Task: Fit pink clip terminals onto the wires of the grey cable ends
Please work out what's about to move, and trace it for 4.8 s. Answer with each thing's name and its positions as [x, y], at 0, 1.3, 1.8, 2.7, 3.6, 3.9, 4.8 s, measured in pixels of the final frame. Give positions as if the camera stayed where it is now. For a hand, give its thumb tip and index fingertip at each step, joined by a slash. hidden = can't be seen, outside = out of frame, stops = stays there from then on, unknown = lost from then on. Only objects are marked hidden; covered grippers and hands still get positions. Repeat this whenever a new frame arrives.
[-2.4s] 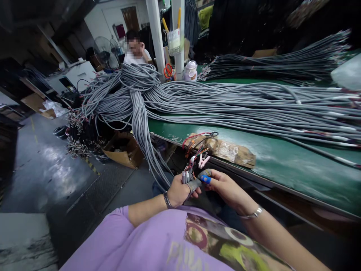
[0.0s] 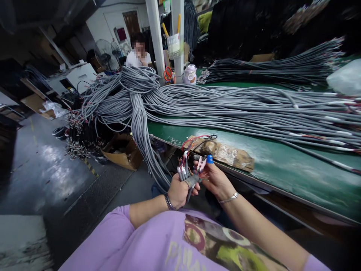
left hand: [199, 175]/[197, 181] [199, 173]/[194, 178] [200, 176]/[196, 181] [198, 179]/[195, 189] [194, 178]/[194, 185] [200, 184]/[196, 191] [194, 181]/[192, 188]
right hand: [207, 155]/[195, 162] [207, 155]/[200, 165] [211, 157]/[199, 164] [202, 184]/[200, 181] [206, 176]/[205, 182] [196, 180]/[199, 184] [190, 177]/[193, 181]

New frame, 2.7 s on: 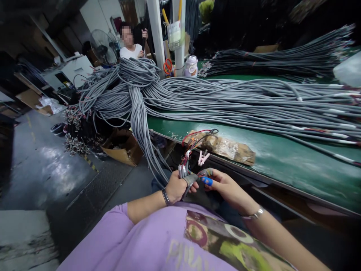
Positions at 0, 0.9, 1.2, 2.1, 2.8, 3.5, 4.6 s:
left hand: [199, 174]/[196, 183] [195, 173]/[194, 179] [201, 178]/[196, 185] [194, 175]/[192, 182] [190, 171]/[189, 178] [204, 166]/[202, 174] [197, 166]/[198, 175]
right hand: [203, 178]/[200, 175] [207, 170]/[206, 176] [197, 175]/[199, 178] [191, 172]/[194, 176] [197, 169]/[199, 174] [208, 148]/[197, 159] [209, 150]/[196, 158]

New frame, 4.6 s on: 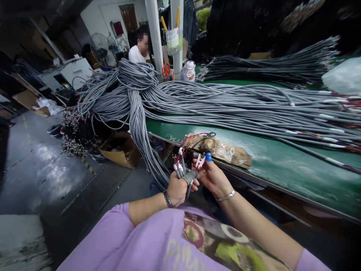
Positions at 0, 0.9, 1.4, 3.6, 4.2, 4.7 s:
bunch of grey cable ends: [180, 171] [186, 179] [183, 171] [184, 171] [179, 171] [179, 167]
left hand: [195, 169]/[196, 177] [201, 184]/[198, 189] [200, 171]/[199, 179] [200, 171]/[197, 179] [195, 171]/[194, 177] [195, 168]/[195, 174]
right hand: [206, 153]/[194, 161] [196, 178]/[197, 181] [206, 153]/[200, 160] unknown

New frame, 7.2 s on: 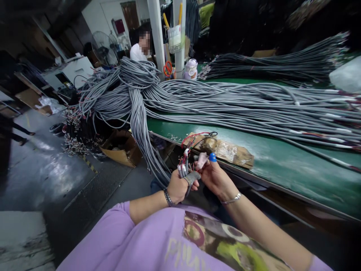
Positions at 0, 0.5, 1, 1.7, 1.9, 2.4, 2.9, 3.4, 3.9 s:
bunch of grey cable ends: [183, 170] [174, 170] [182, 186] [169, 189] [146, 182] [171, 173] [176, 178] [182, 178] [177, 175]
single grey cable: hidden hidden hidden [200, 184] [211, 185] [192, 194] hidden hidden hidden
left hand: [200, 172]/[197, 178] [189, 174]/[192, 176] [198, 203]/[198, 198] [185, 196]/[189, 191] [159, 182]/[167, 184] [185, 179]/[190, 179] [193, 183]/[185, 186] [198, 186]/[191, 187] [190, 176]/[189, 186]
right hand: [211, 154]/[198, 162] [210, 167]/[206, 171] [186, 188]/[187, 188] [195, 189]/[192, 185] [210, 182]/[206, 178] [192, 197]/[188, 200] [199, 187]/[195, 186] [191, 179]/[191, 180] [194, 177]/[196, 182]

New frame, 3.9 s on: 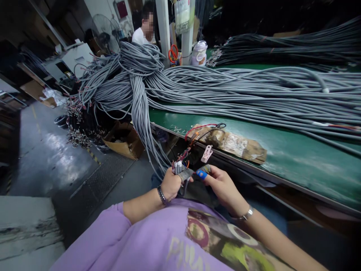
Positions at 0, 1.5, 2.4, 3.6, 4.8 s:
bunch of grey cable ends: [179, 169] [181, 168] [181, 171] [189, 161] [185, 162]
left hand: [193, 170]/[191, 180] [196, 170]/[191, 176] [198, 174]/[193, 180] [209, 169]/[200, 171] [205, 166]/[197, 172]
right hand: [197, 171]/[199, 176] [199, 170]/[200, 175] [208, 162]/[211, 168] [215, 144]/[201, 154] [214, 146]/[204, 153]

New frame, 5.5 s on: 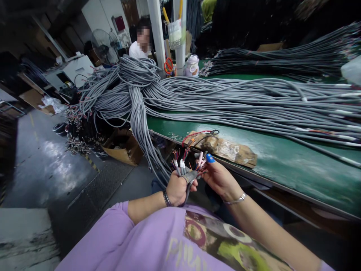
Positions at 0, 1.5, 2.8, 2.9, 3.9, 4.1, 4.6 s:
bunch of grey cable ends: [180, 169] [181, 169] [181, 169] [183, 170] [187, 181] [190, 184] [183, 177]
left hand: [198, 170]/[194, 176] [197, 170]/[194, 175] [198, 171]/[194, 176] [199, 172]/[195, 177] [202, 185]/[197, 189] [207, 191]/[200, 195] [200, 182]/[196, 188]
right hand: [207, 155]/[200, 161] [207, 154]/[199, 158] [207, 154]/[200, 158] [207, 154]/[200, 158] [202, 179]/[204, 183] [199, 182]/[199, 185] [202, 178]/[200, 180]

